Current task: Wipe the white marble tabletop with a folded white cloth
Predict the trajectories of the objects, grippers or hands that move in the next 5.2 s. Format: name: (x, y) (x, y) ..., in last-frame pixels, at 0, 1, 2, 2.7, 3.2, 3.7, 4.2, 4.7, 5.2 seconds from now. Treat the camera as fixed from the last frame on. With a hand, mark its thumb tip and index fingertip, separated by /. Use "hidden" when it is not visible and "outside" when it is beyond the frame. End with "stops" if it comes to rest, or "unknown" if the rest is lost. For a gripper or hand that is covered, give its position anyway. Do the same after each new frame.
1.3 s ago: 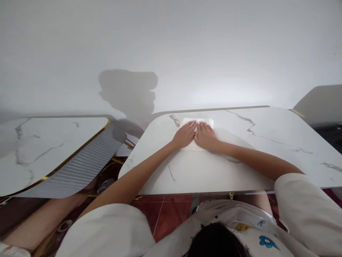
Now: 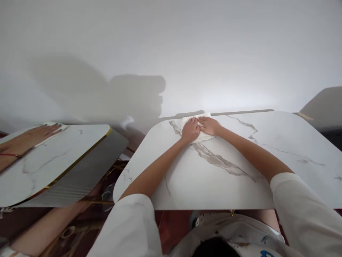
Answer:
folded white cloth: (198, 127) (201, 146) (212, 147) (214, 120) (215, 146) (223, 189) (226, 148) (211, 123) (225, 123)
left hand: (198, 125)/(199, 119) (199, 145)/(202, 135) (212, 146)/(212, 135) (213, 118)/(215, 113) (216, 146)/(217, 135) (222, 187)/(218, 167) (228, 147)/(225, 136) (210, 121)/(211, 114) (225, 121)/(226, 114)
right hand: (200, 127)/(197, 120) (201, 147)/(204, 136) (215, 147)/(212, 136) (216, 119)/(215, 113) (219, 148)/(218, 136) (226, 188)/(218, 168) (231, 148)/(226, 137) (214, 122)/(212, 115) (228, 122)/(227, 114)

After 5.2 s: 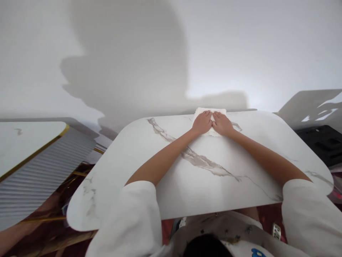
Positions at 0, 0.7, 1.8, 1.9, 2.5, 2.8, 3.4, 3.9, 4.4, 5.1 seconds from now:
folded white cloth: (211, 121) (205, 178) (203, 123) (205, 120) (220, 129) (216, 153) (235, 181) (225, 134) (218, 117) (238, 143)
left hand: (210, 120)/(212, 113) (207, 177)/(207, 159) (204, 122)/(204, 115) (205, 118)/(206, 112) (220, 128)/(221, 120) (217, 153)/(217, 141) (234, 178)/(233, 159) (226, 131)/(226, 123) (219, 116)/(219, 110) (239, 141)/(236, 130)
right hand: (213, 121)/(213, 113) (211, 179)/(208, 159) (207, 123)/(204, 115) (208, 119)/(205, 112) (223, 129)/(222, 120) (221, 155)/(218, 141) (241, 180)/(231, 161) (230, 133)/(225, 123) (221, 117)/(218, 110) (242, 143)/(235, 131)

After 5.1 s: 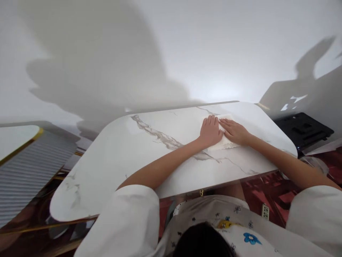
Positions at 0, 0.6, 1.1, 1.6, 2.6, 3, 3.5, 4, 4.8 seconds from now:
folded white cloth: (220, 132) (244, 156) (226, 125) (218, 110) (239, 150) (253, 149) (236, 119) (230, 107) (254, 137)
left hand: (220, 130)/(218, 120) (246, 154)/(241, 138) (226, 119)/(224, 112) (219, 105)/(218, 102) (240, 145)/(238, 133) (257, 142)/(252, 131) (238, 114)/(236, 108) (233, 104)/(231, 100) (259, 133)/(255, 123)
right hand: (223, 131)/(217, 122) (249, 156)/(242, 140) (227, 121)/(225, 114) (221, 107)/(218, 102) (243, 147)/(238, 133) (259, 144)/(251, 132) (239, 116)/(235, 109) (233, 105)/(230, 100) (259, 135)/(255, 124)

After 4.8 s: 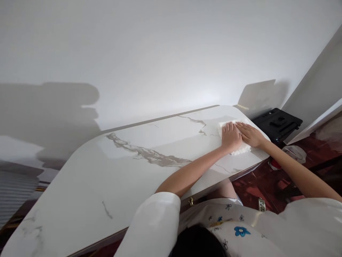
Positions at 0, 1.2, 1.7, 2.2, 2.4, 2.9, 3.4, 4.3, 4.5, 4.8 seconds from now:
folded white cloth: (236, 136) (220, 112) (188, 121) (153, 141) (142, 143) (95, 146) (37, 217) (81, 174) (92, 152) (113, 138)
left hand: (238, 132)/(234, 124) (224, 110)/(224, 106) (186, 118)/(188, 112) (153, 136)/(156, 131) (137, 139)/(140, 130) (89, 140)/(98, 134) (21, 214)/(36, 191) (79, 164)/(82, 155) (90, 146)/(95, 140) (108, 132)/(114, 127)
right hand: (239, 133)/(234, 124) (224, 109)/(219, 101) unknown

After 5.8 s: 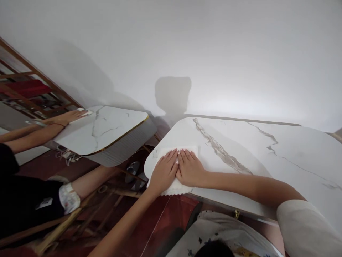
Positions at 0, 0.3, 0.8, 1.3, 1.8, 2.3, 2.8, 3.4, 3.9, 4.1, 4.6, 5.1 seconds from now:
folded white cloth: (177, 169) (194, 158) (199, 127) (213, 124) (199, 147) (198, 174) (210, 138) (219, 124) (221, 139) (212, 151) (225, 180) (228, 139)
left hand: (176, 163)/(179, 152) (194, 153)/(196, 143) (199, 121)/(202, 118) (213, 120)/(216, 116) (196, 142)/(201, 135) (198, 167)/(199, 155) (210, 134)/(212, 128) (220, 121)/(222, 117) (220, 135)/(223, 129) (211, 147)/(215, 138) (225, 176)/(227, 161) (227, 135)/(230, 129)
right hand: (176, 169)/(178, 153) (195, 158)/(195, 145) (200, 124)/(201, 117) (213, 122)/(215, 116) (197, 145)/(201, 135) (199, 174)/(200, 157) (212, 136)/(211, 128) (222, 122)/(221, 117) (222, 138)/(223, 129) (213, 150)/(215, 139) (228, 180)/(227, 161) (229, 136)/(229, 129)

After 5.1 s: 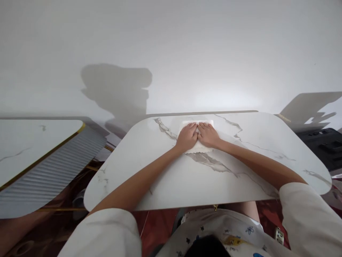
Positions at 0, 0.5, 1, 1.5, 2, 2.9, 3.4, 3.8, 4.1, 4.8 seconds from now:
folded white cloth: (198, 136) (201, 119) (206, 131) (204, 177) (219, 154) (213, 119) (223, 130) (224, 161) (240, 182) (231, 127)
left hand: (196, 132)/(199, 125) (201, 116)/(202, 112) (205, 129)/(206, 122) (203, 172)/(202, 157) (219, 148)/(218, 140) (213, 115)/(213, 111) (224, 127)/(223, 120) (224, 159)/(223, 145) (238, 178)/(237, 159) (233, 125)/(233, 119)
right hand: (198, 133)/(198, 125) (204, 117)/(201, 112) (208, 131)/(207, 122) (207, 175)/(203, 158) (223, 152)/(217, 141) (216, 117)/(212, 111) (226, 129)/(223, 121) (228, 160)/(222, 146) (247, 179)/(236, 162) (236, 124)/(234, 119)

